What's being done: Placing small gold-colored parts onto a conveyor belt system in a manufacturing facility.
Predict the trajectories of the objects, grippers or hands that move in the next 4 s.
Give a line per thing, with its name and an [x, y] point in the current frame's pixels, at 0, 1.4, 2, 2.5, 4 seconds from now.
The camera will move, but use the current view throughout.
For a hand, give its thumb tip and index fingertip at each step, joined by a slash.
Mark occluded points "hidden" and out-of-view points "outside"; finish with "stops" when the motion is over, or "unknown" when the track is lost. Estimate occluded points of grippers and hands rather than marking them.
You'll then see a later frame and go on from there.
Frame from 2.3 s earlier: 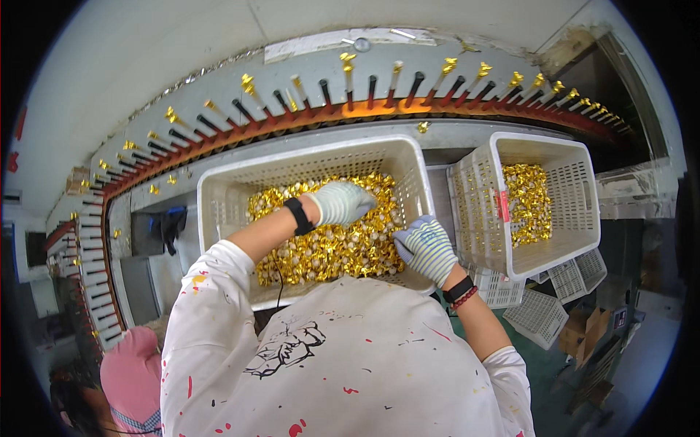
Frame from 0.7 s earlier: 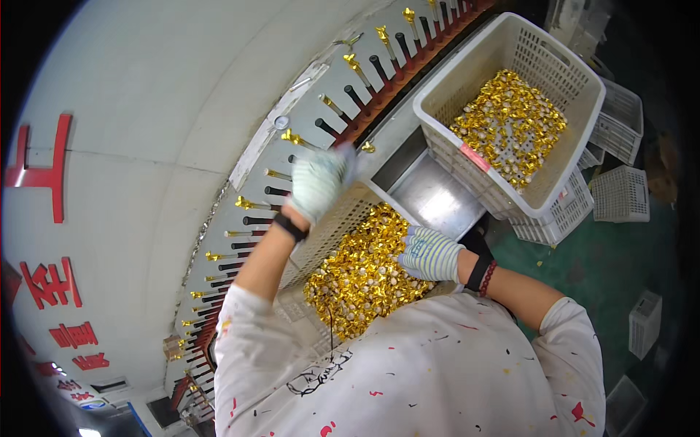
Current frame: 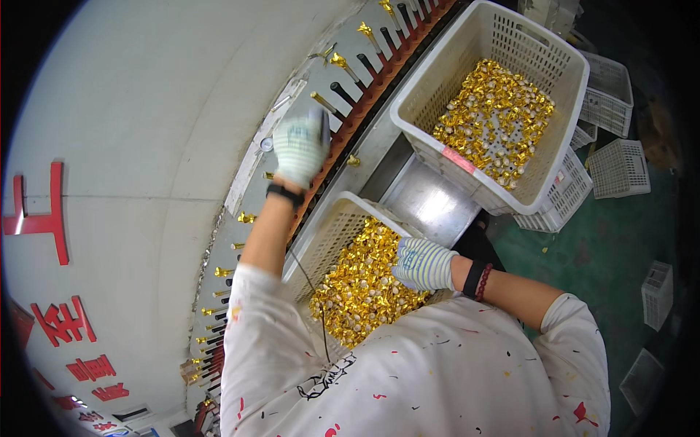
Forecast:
left hand: [324, 122]/[319, 119] [348, 46]/[337, 42] [336, 243]/[331, 241] [310, 232]/[310, 237] [306, 238]/[306, 245]
right hand: [405, 277]/[411, 271] [397, 286]/[403, 282] [408, 279]/[413, 272] [354, 101]/[344, 76] [356, 207]/[362, 195]

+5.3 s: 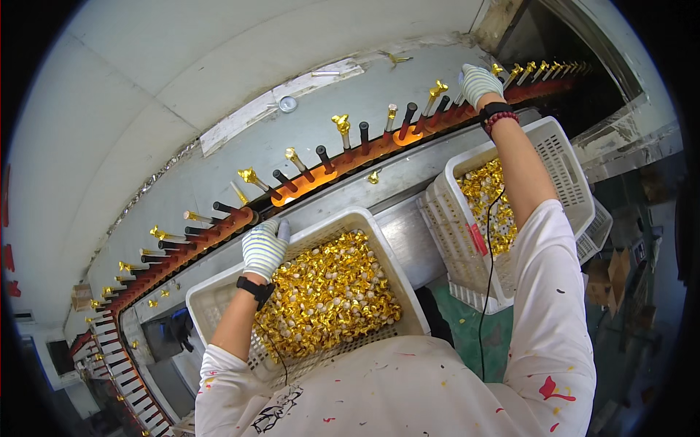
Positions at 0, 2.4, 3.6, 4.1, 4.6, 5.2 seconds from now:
small gold cap with white inside: hidden hidden hidden [354, 292] [356, 271] hidden
left hand: [285, 223]/[278, 227] [309, 310]/[311, 302] [350, 315]/[352, 306] [351, 290]/[356, 297] [326, 313]/[329, 305] [336, 318]/[337, 310]
right hand: [460, 78]/[464, 75] [403, 209]/[392, 187] [398, 262]/[390, 257] [355, 293]/[339, 277] [365, 277]/[357, 265] [351, 170]/[348, 139]

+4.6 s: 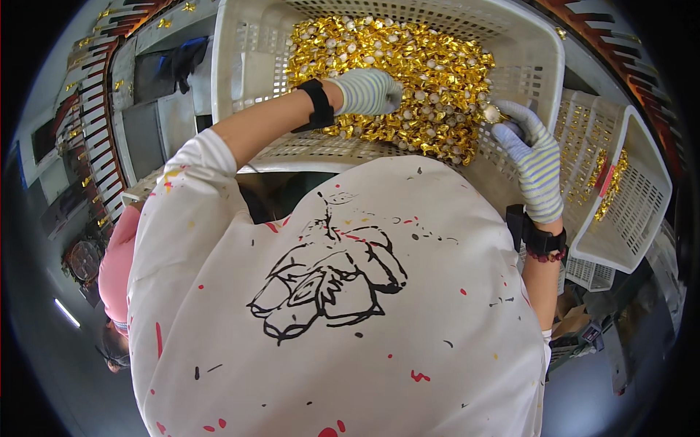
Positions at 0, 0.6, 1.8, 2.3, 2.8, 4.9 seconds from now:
left hand: [397, 115]/[403, 106] [395, 121]/[401, 114] [338, 101]/[338, 83] [343, 107]/[344, 105] [343, 104]/[349, 99] [342, 43]/[347, 38]

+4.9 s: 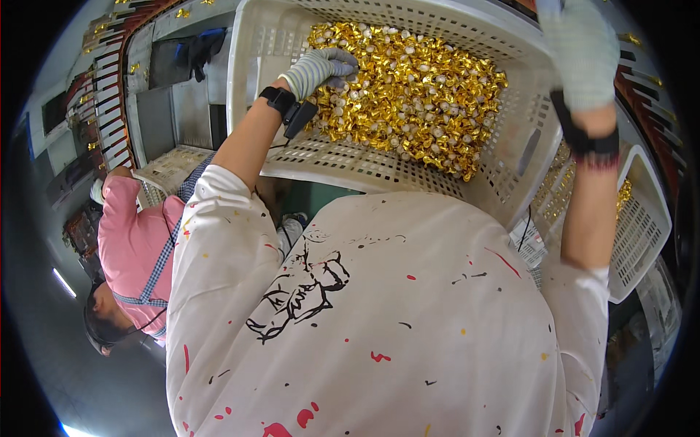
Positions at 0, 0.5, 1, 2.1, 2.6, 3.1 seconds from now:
left hand: [346, 68]/[350, 63] [360, 87]/[355, 83] [388, 104]/[388, 101] [348, 105]/[350, 97] [392, 134]/[391, 126] [397, 148]/[400, 138]

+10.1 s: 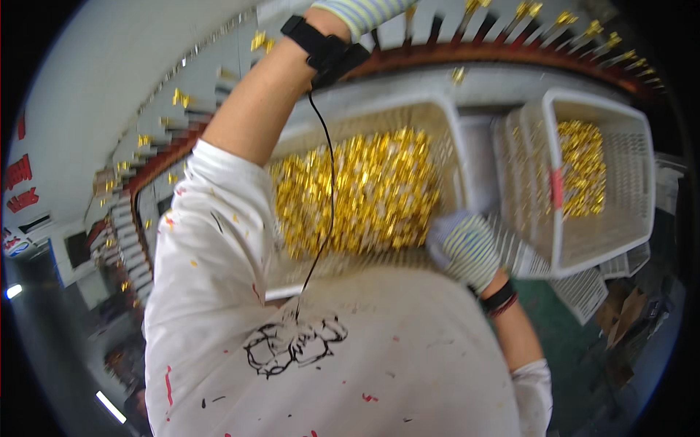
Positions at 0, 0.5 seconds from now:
left hand: outside [411, 6]/outside

